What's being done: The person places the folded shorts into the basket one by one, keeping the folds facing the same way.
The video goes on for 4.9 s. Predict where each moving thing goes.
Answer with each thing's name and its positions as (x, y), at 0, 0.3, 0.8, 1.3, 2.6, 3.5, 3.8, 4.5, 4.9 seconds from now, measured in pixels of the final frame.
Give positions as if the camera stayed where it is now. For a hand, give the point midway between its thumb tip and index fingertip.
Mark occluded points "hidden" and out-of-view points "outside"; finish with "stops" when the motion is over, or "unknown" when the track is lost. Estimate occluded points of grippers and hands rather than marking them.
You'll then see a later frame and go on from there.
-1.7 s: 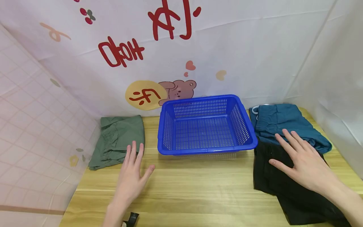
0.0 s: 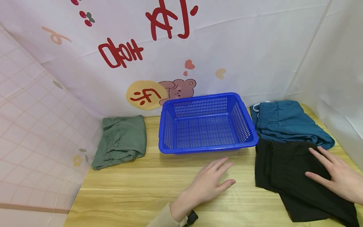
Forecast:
black shorts: (297, 179) (297, 179) (297, 179) (292, 182) (258, 188) (220, 187) (215, 186) (215, 184) (218, 186)
left hand: (236, 172) (251, 172) (266, 169) (269, 166) (235, 176) (198, 178) (192, 177) (190, 169) (196, 170)
right hand: (310, 158) (312, 156) (309, 161) (299, 168) (263, 176) (227, 176) (222, 172) (234, 169) (234, 171)

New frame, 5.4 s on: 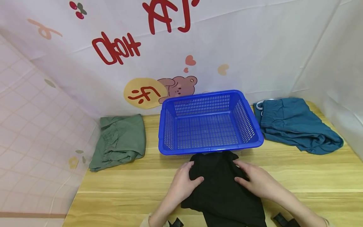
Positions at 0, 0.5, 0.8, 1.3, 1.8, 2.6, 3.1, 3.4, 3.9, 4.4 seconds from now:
black shorts: (222, 189) (225, 188) (227, 187) (227, 178) (224, 168) (227, 138) (218, 109) (209, 114) (205, 123) (204, 129)
left hand: (199, 171) (203, 172) (205, 174) (202, 168) (195, 160) (178, 128) (172, 104) (175, 103) (178, 111) (178, 116)
right hand: (235, 172) (234, 171) (234, 172) (243, 163) (248, 151) (239, 114) (228, 91) (220, 94) (217, 105) (215, 110)

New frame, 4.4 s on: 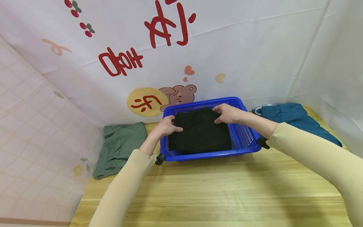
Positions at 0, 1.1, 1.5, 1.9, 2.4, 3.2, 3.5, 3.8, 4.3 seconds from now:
left hand: (179, 123) (182, 129) (189, 121) (201, 126) (219, 136) (242, 151) (248, 155) (262, 163) (282, 168)
right hand: (214, 116) (216, 126) (217, 126) (227, 125) (245, 132) (265, 138) (279, 137) (290, 137) (302, 138)

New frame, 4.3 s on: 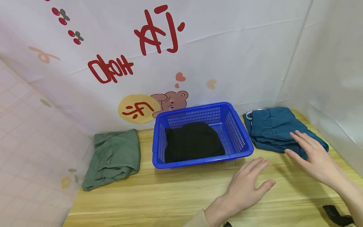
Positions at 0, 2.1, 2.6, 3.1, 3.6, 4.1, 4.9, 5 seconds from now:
teal shorts: (282, 131) (293, 154) (298, 167) (295, 181) (281, 191) (258, 194) (224, 195) (219, 195)
right hand: (291, 141) (311, 144) (309, 155) (307, 162) (294, 172) (270, 176) (237, 181) (233, 182)

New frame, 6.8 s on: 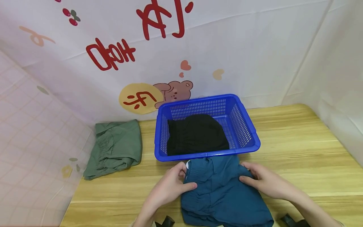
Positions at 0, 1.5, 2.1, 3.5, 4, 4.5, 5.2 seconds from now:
teal shorts: (221, 192) (221, 164) (211, 130) (199, 132) stops
left hand: (191, 182) (184, 159) (169, 127) (171, 126) (174, 128) (182, 139) (183, 136)
right hand: (237, 177) (245, 150) (235, 110) (212, 119) (211, 127) (212, 134) (212, 133)

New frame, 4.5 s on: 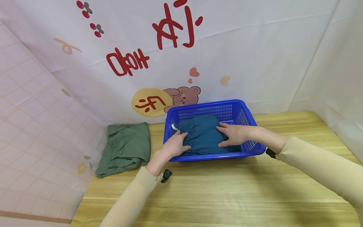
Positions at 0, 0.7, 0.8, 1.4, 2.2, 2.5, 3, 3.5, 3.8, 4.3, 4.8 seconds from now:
left hand: (190, 140) (190, 138) (189, 137) (187, 141) (180, 142) (175, 141) (166, 141) (153, 148) (139, 152) (123, 155) (113, 150)
right hand: (218, 137) (218, 136) (218, 136) (212, 142) (203, 147) (197, 150) (185, 158) (168, 169) (155, 174) (142, 171) (137, 158)

